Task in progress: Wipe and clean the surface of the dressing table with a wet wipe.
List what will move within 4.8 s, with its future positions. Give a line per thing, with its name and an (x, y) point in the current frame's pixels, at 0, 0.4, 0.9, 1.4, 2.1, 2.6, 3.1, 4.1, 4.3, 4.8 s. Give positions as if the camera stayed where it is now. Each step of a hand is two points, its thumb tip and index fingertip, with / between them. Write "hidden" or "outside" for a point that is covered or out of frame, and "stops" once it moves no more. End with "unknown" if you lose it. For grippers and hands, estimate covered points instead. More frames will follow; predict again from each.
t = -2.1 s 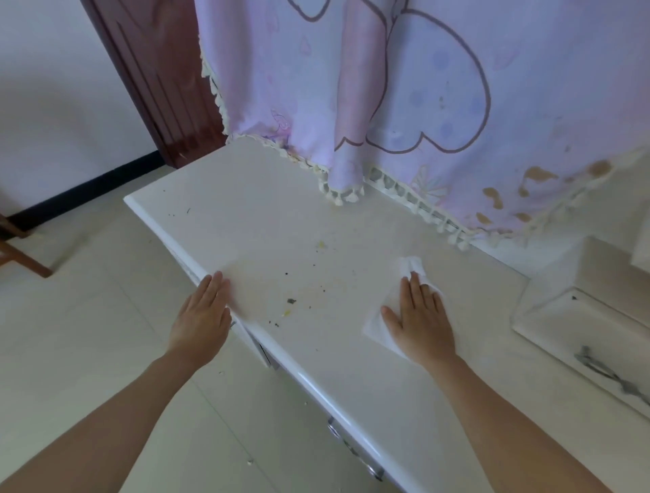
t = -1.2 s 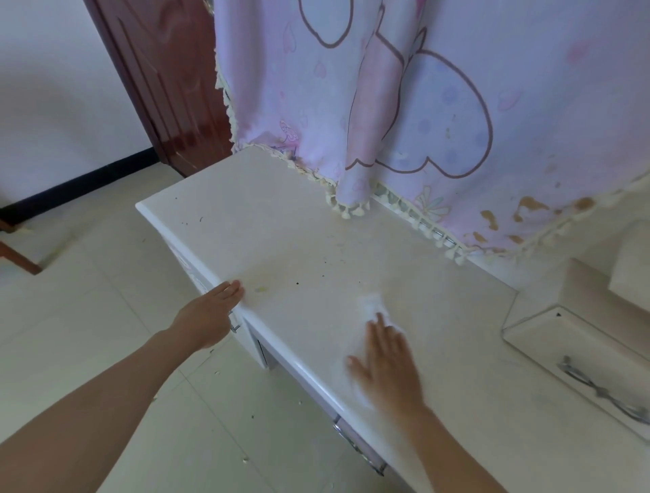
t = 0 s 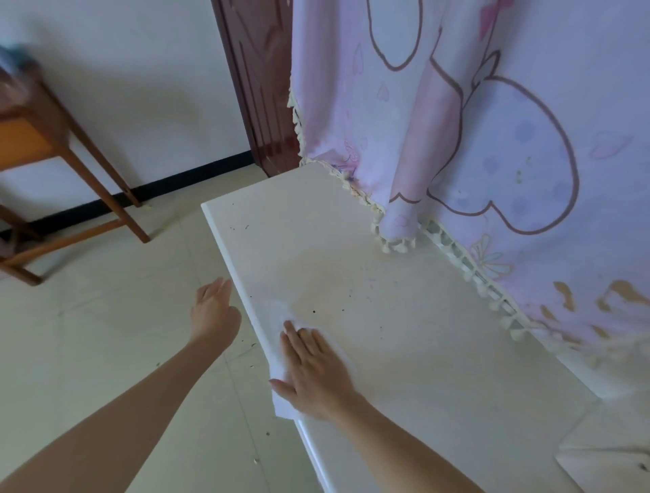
white wet wipe: (289, 358) (366, 303) (336, 300) (311, 301) (246, 280) (329, 268) (232, 213) (316, 197) (269, 178) (290, 228)
left hand: (221, 310)/(225, 273) (217, 340)/(219, 305) (219, 331)/(218, 306) (224, 287)/(221, 265) (174, 248)/(175, 230) (192, 240)/(194, 222) (162, 234)/(160, 219) (197, 186)/(200, 185) (187, 181)/(191, 174) (243, 198)/(249, 194)
right hand: (270, 366)/(288, 327) (344, 314)/(369, 302) (314, 326)/(334, 310) (291, 314)/(314, 298) (235, 278)/(254, 274) (307, 264)/(342, 270) (217, 217)/(238, 196) (298, 190)/(326, 179) (250, 175)/(278, 173) (258, 235)/(286, 241)

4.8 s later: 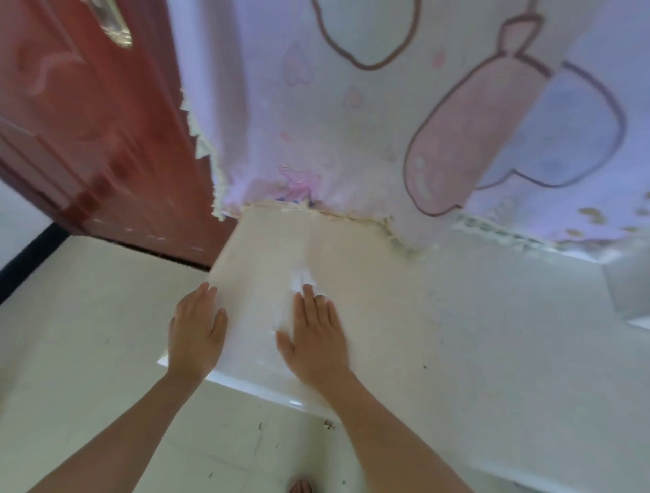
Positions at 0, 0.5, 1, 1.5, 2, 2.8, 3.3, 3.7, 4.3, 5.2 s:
white wet wipe: (303, 300) (547, 374) outside outside (338, 375) (377, 392) outside outside hidden hidden
left hand: (220, 308)/(212, 296) (408, 348)/(396, 329) (559, 419)/(538, 389) (501, 413)/(470, 382) (225, 372)/(223, 350) (217, 417)/(215, 383) outside outside unknown
right hand: (281, 337)/(303, 315) (507, 386)/(527, 379) outside outside (302, 402)/(328, 369) (385, 473)/(378, 419) outside outside unknown

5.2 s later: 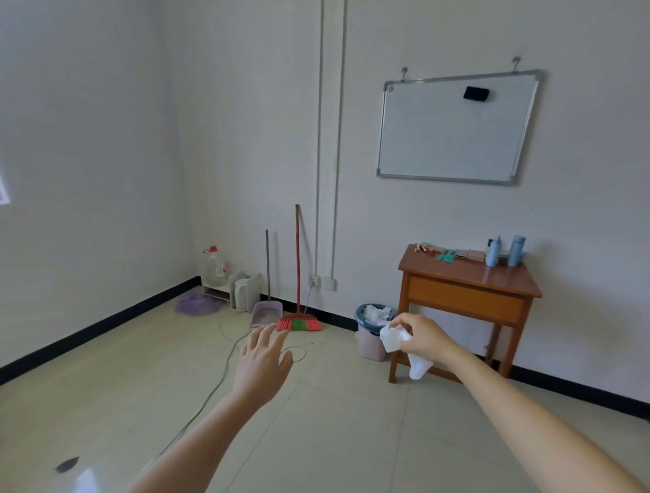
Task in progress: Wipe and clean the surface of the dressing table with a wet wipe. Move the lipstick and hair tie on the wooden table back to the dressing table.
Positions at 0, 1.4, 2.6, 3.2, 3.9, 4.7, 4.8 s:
white wet wipe: (404, 348) (394, 270) (377, 259) (376, 258) hidden hidden hidden
left hand: (293, 347)/(287, 327) (345, 269)/(342, 265) (351, 247)/(349, 247) (368, 245)/(367, 245) (401, 235)/(403, 235) (415, 249)/(411, 248) (415, 249)/(412, 248)
right hand: (401, 342)/(388, 325) (396, 272)/(391, 269) (378, 259)/(379, 260) (390, 248)/(390, 247) (422, 241)/(426, 239) stops

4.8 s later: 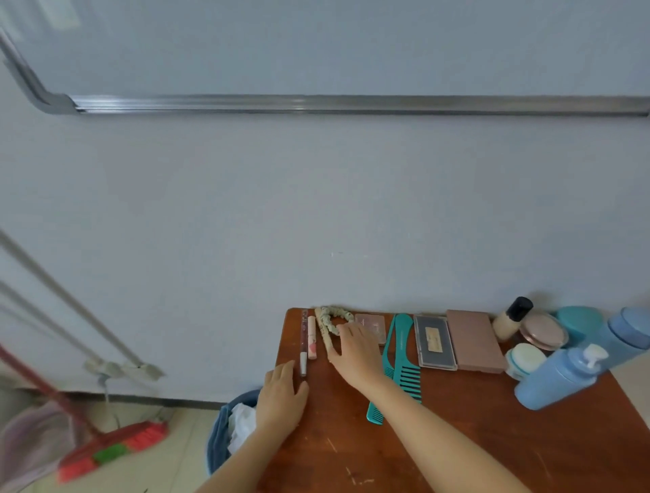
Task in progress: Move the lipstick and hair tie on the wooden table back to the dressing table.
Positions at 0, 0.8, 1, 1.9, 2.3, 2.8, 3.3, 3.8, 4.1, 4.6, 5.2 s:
gold lipstick tube: (324, 331) (326, 313) (348, 318) (366, 341) (363, 345) (367, 349) (386, 375) outside outside hidden hidden
pale braided hair tie: (336, 318) (337, 314) (360, 320) (379, 340) (375, 344) (379, 348) (400, 378) outside outside hidden hidden
pink and brown lipstick pair: (309, 340) (309, 340) (309, 340) (313, 350) (305, 352) (311, 351) (334, 344) (347, 446) outside hidden hidden
left hand: (302, 373)/(293, 352) (305, 364)/(297, 352) (309, 350)/(296, 340) (314, 359)/(305, 351) (308, 365)/(301, 362) (312, 366)/(303, 352) (331, 359)/(335, 359) (343, 465)/(343, 457) outside unknown
right hand: (330, 339)/(336, 324) (326, 336)/(339, 337) (345, 335)/(358, 339) (364, 354)/(377, 346) (359, 358)/(372, 349) (362, 364)/(377, 352) (379, 387)/(394, 386) outside outside unknown

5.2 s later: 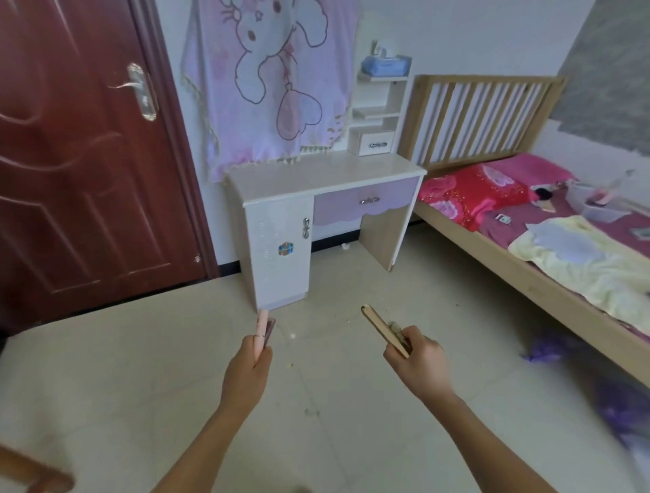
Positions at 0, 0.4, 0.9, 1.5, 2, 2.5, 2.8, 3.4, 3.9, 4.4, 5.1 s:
gold lipstick tube: (385, 331) (399, 265) (377, 200) (300, 158) (282, 164) (276, 158) (275, 159) (259, 161) (248, 169) stops
pale braided hair tie: (397, 331) (407, 260) (384, 191) (304, 147) (284, 153) (279, 145) (278, 146) (262, 150) (254, 152) (250, 151) (250, 139)
pink and brown lipstick pair: (262, 333) (310, 260) (316, 196) (248, 171) (243, 177) stops
left hand: (266, 347)/(264, 352) (313, 267)/(313, 270) (321, 200)/(323, 199) (253, 175)/(253, 176) (246, 179)/(246, 180) (243, 169)/(239, 171) (243, 175)/(238, 175) (243, 172)/(236, 172) (239, 170)/(239, 174) (241, 169)/(243, 174) (229, 168)/(225, 173)
right hand: (391, 346)/(401, 347) (404, 275)/(411, 276) (380, 207)/(385, 206) (304, 164)/(310, 161) (285, 168)/(288, 165) (279, 161)/(283, 161) (278, 163)/(282, 160) (261, 163)/(264, 165) (255, 165)/(252, 164) (255, 162)/(254, 167) (250, 161)/(250, 165)

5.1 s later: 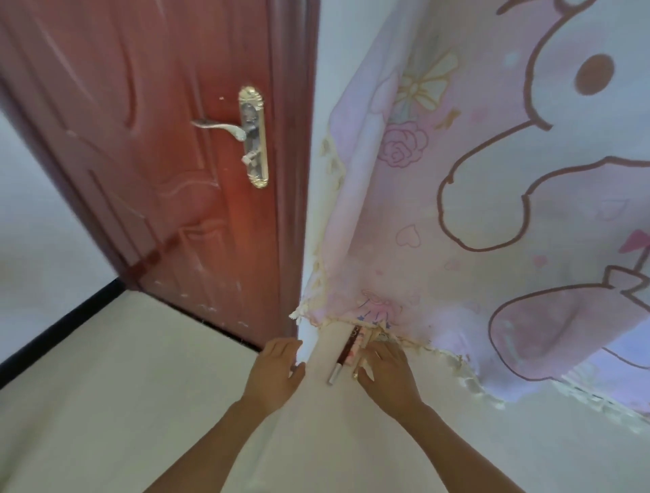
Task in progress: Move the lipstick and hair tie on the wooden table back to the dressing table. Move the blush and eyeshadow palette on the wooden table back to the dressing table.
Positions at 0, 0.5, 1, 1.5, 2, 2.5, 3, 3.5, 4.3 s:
pale braided hair tie: (385, 340) (381, 372) hidden hidden hidden hidden hidden hidden hidden
left hand: (301, 365)/(300, 355) outside unknown
right hand: (360, 373)/(358, 372) (188, 476)/(196, 459) outside unknown

